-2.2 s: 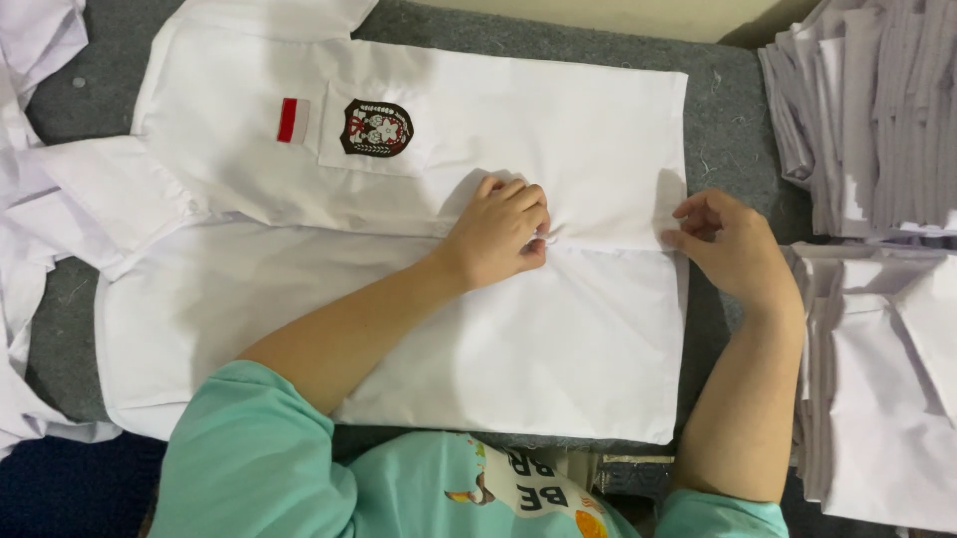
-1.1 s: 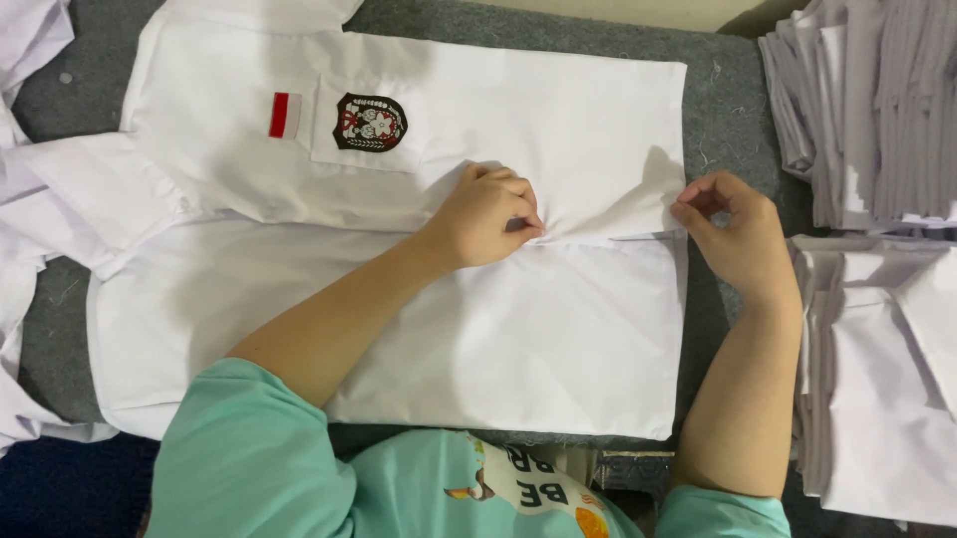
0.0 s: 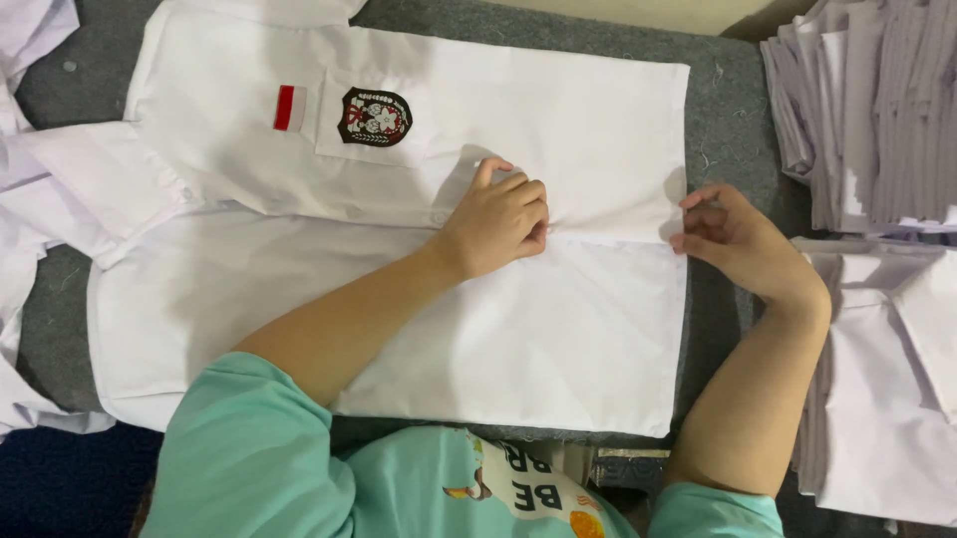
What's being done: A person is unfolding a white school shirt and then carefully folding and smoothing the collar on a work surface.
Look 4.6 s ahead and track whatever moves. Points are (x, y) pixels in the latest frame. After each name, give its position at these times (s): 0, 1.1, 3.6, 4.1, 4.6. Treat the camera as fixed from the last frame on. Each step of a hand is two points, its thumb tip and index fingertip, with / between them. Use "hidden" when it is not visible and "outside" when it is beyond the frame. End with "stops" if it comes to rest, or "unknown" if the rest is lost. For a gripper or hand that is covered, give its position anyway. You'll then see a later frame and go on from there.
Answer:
white school shirt with pocket badge and red flag patch: (404, 226) (386, 216) (402, 247) (423, 274) (480, 320)
left hand: (536, 218)/(531, 228) (530, 241)/(536, 184) (39, 362)/(41, 337) (65, 362)/(67, 341) (144, 378)/(92, 418)
right hand: (679, 240)/(683, 214) (648, 233)/(660, 195) unknown

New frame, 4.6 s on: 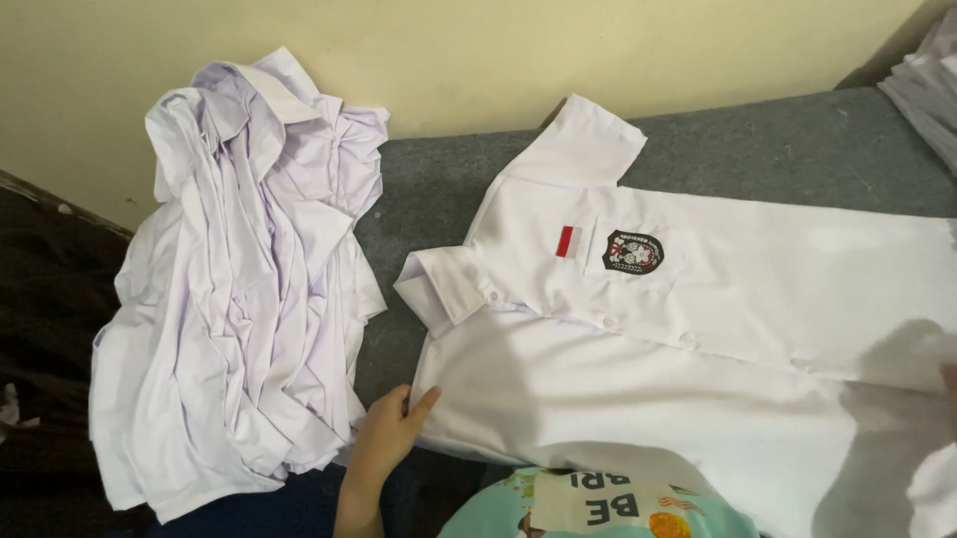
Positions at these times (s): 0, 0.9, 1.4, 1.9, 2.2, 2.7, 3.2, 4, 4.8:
white school shirt with pocket badge and red flag patch: (673, 341) (652, 309) (666, 318) (638, 323) (575, 376) (571, 381) (648, 371) (643, 373) (645, 396)
left hand: (436, 390)/(408, 419) (400, 300)/(399, 297) (465, 269)/(434, 293) (502, 351)/(499, 361) (419, 403)/(426, 405) (375, 342)/(353, 340) (391, 267)/(380, 246) (484, 383)/(455, 412) (485, 423)/(468, 435)
right hand: (923, 346)/(910, 347) (799, 227)/(830, 254) (857, 363)/(866, 334) (857, 321)/(870, 337) (812, 465)/(816, 476) (735, 226)/(770, 222) (919, 231)/(931, 229) (844, 368)/(857, 393) (861, 377)/(867, 393)

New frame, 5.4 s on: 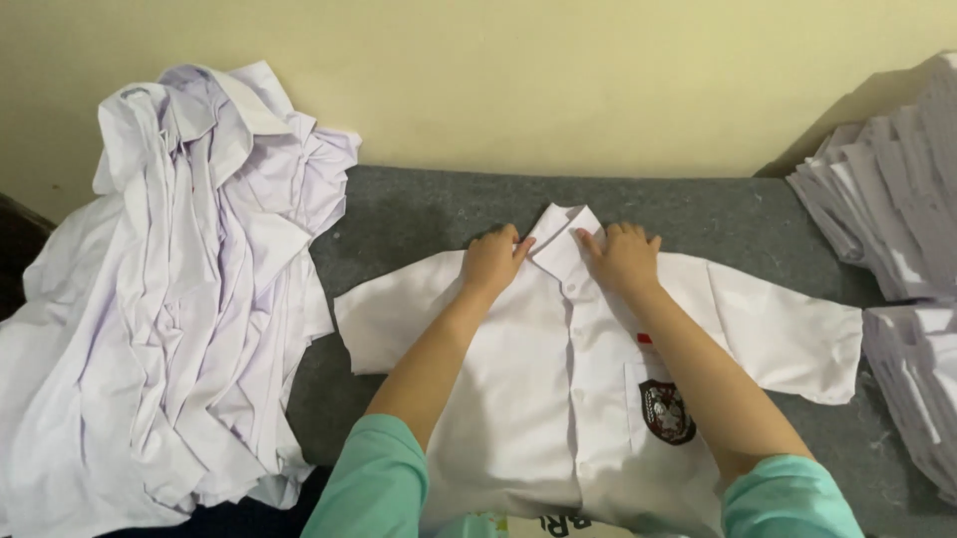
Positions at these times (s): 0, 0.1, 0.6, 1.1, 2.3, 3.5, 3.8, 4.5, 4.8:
white school shirt with pocket badge and red flag patch: (577, 403) (578, 393) (576, 347) stops
left hand: (530, 240)/(513, 243) (529, 227)/(518, 236) (531, 198)/(514, 207) (533, 199)/(514, 201) (534, 199)/(533, 185) (539, 201)/(531, 202) (538, 201)/(531, 207) (529, 195)/(528, 210) (528, 195)/(528, 208)
right hand: (579, 232)/(607, 239) (577, 222)/(603, 231) (578, 193)/(603, 206) (584, 190)/(605, 203) (577, 218)/(590, 204) (563, 231)/(583, 209) (571, 228)/(582, 205) (567, 230)/(561, 218) (561, 228)/(540, 201)

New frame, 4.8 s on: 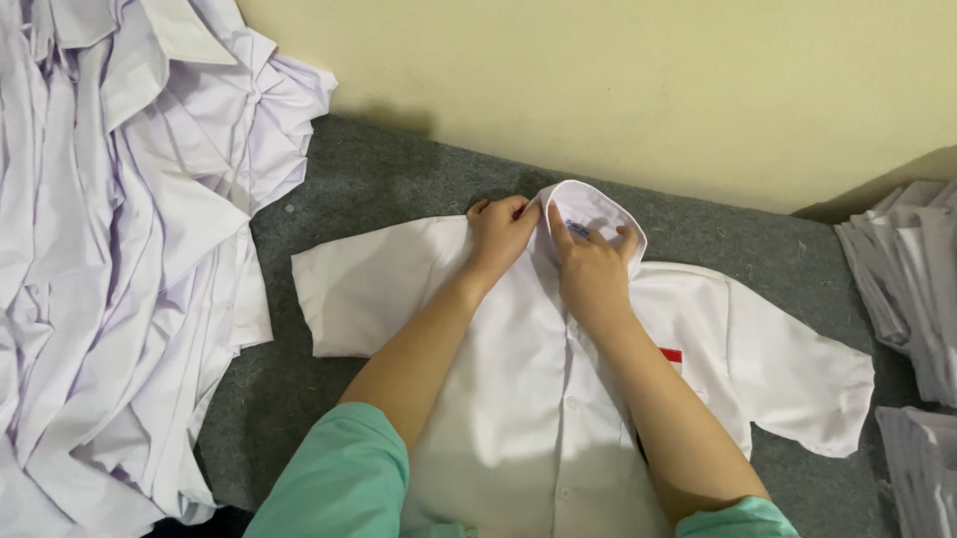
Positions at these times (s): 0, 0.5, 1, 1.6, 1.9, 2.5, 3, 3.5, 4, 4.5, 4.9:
left hand: (540, 203)/(536, 217) (555, 222)/(545, 196) (541, 219)/(546, 201) (560, 210)/(550, 197) (547, 215)/(538, 197) (546, 218)/(550, 198) (544, 220)/(554, 206) (548, 225)/(542, 207) (541, 225)/(547, 216) (544, 215)/(542, 211) (549, 208)/(544, 206)
right hand: (575, 258)/(556, 219) (546, 279)/(544, 249) (595, 229)/(606, 187) (596, 207)/(604, 192) (596, 221)/(602, 200) (579, 241)/(583, 231) (575, 237)/(579, 233) (582, 236)/(595, 242) (593, 226)/(598, 226) (554, 244)/(567, 245) (547, 252)/(566, 235)

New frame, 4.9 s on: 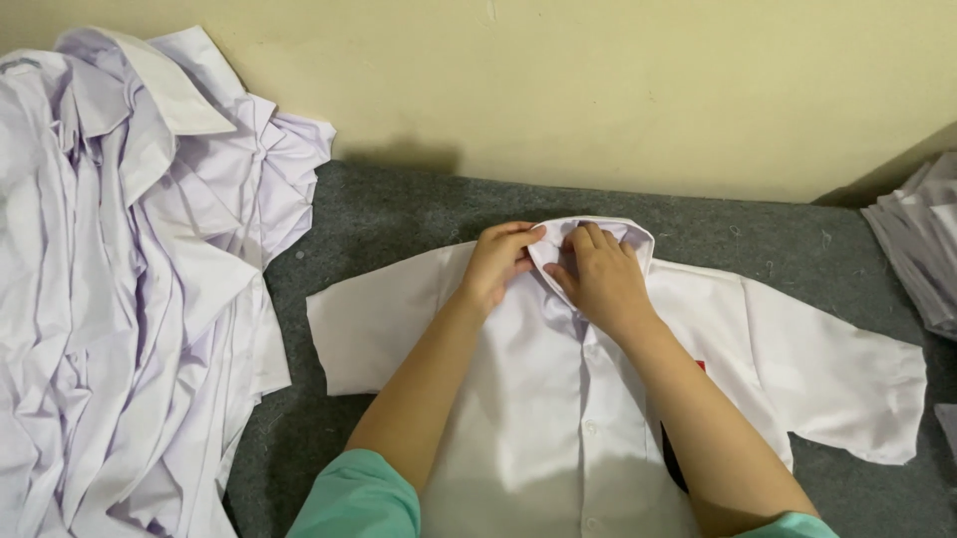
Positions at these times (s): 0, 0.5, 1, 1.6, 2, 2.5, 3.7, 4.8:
left hand: (547, 227)/(544, 225) (549, 225)/(547, 221) (546, 227)/(549, 234) (547, 249)/(547, 209) (541, 252)/(536, 208) (546, 217)/(543, 212) (574, 235)/(582, 246) (569, 244)/(576, 248)
right hand: (551, 271)/(569, 252) (556, 274)/(572, 254) (592, 247)/(589, 230) (591, 238)/(592, 236) (545, 293)/(581, 278) (589, 241)/(616, 228) (617, 270)/(620, 293) (614, 252)/(610, 256)

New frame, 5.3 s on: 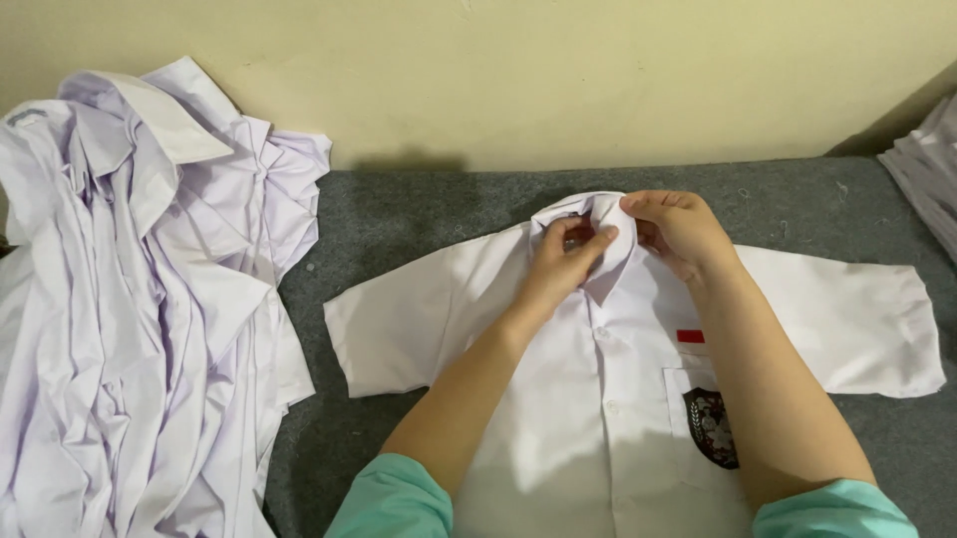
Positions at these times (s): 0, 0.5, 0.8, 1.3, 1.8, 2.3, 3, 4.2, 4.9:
left hand: (614, 230)/(584, 219) (582, 210)/(578, 221) (566, 214)/(572, 231) (561, 210)/(568, 228) (587, 203)/(581, 219) (578, 209)/(588, 218) (616, 270)/(605, 273) (596, 225)/(590, 230) (535, 234)/(532, 225)
right hand: (631, 209)/(619, 212) (614, 215)/(610, 218) (618, 218)/(605, 227) (609, 223)/(598, 235) (609, 233)/(607, 239) (592, 250)/(586, 233) (619, 222)/(619, 205) (603, 230)/(600, 223) (641, 225)/(645, 243)

